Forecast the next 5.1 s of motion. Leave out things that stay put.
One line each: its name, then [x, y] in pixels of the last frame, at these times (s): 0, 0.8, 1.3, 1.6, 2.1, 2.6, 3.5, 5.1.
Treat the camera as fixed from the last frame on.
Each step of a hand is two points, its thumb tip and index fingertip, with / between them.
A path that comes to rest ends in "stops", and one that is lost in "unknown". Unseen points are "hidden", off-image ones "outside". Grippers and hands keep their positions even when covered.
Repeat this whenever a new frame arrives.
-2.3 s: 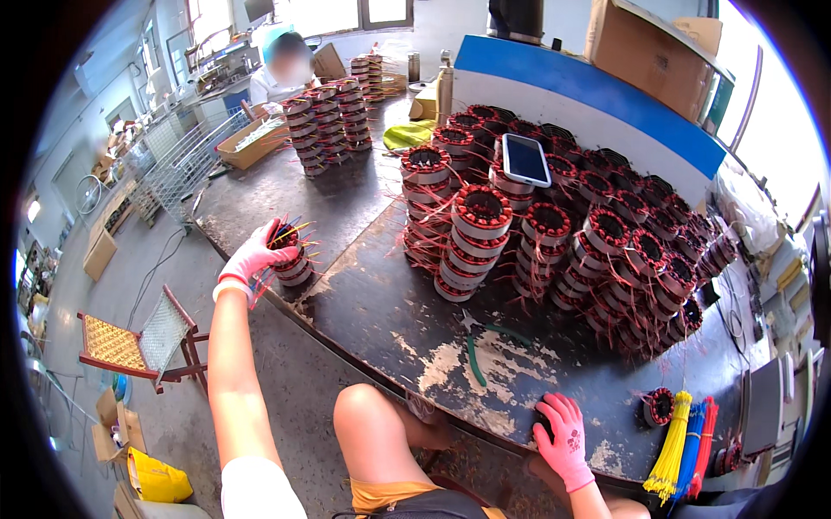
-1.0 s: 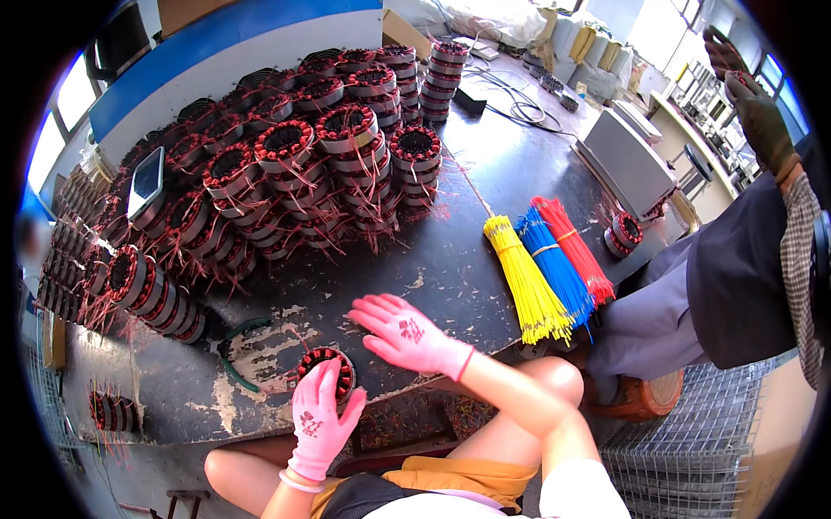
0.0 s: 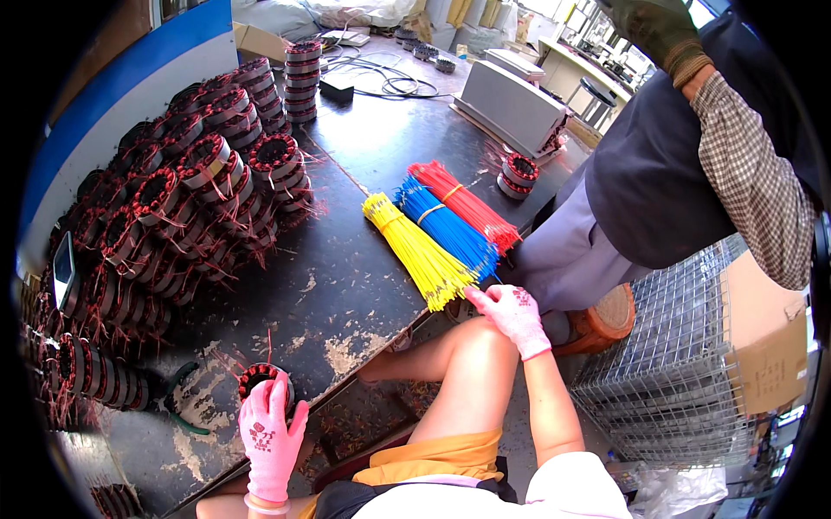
red-wound motor stator: [265, 388] [249, 405] [271, 409] [242, 399] stops
yellow lead wire: [448, 279] [225, 438] [244, 409] [249, 405] [249, 407] [247, 407] [251, 406] [253, 405]
left hand: [295, 408]/[280, 376] [278, 427]/[276, 410] [270, 394]/[267, 374] [273, 388]/[266, 361] [278, 390]/[273, 375] [285, 387]/[281, 377] [293, 388]/[290, 380] [297, 390]/[294, 380]
right hand: [468, 292]/[488, 308] [309, 422]/[306, 412] [314, 403]/[315, 394] [283, 371]/[289, 375] [305, 378]/[296, 373] [295, 370]/[290, 366] [308, 379]/[312, 384] [309, 380]/[315, 388]

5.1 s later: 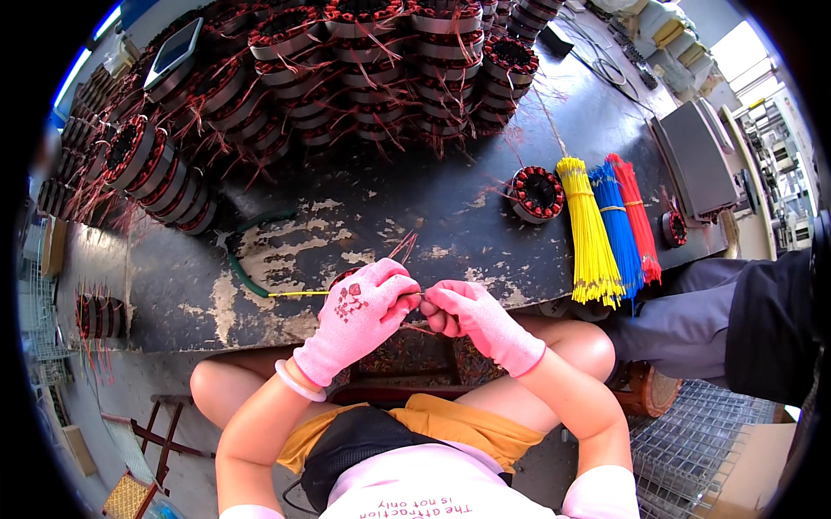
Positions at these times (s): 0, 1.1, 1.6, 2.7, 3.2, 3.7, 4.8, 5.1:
red-wound motor stator: [348, 283] [348, 283] [348, 283] [361, 314] [355, 308] [352, 290] stops
blue lead wire: hidden hidden hidden hidden [635, 278] [325, 309] stops
left hand: [406, 302]/[411, 291] [400, 307]/[406, 297] [401, 306]/[404, 297] [372, 282]/[378, 261] [364, 279]/[370, 254] [378, 310]/[396, 296] [400, 301]/[398, 288] [404, 300]/[401, 288]
right hand: [426, 298]/[423, 309] [422, 305]/[417, 315] [420, 293]/[417, 313] [444, 303]/[439, 283] [638, 317]/[626, 324] [458, 285]/[454, 279] [424, 294]/[417, 281] [423, 289]/[418, 280]

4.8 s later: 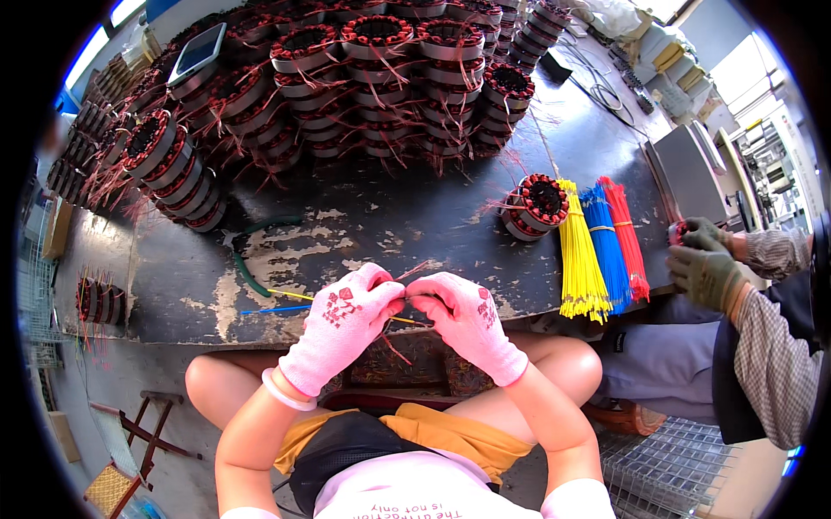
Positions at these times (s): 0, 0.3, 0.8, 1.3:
blue lead wire: [319, 306] [324, 308] [342, 308] [336, 309]

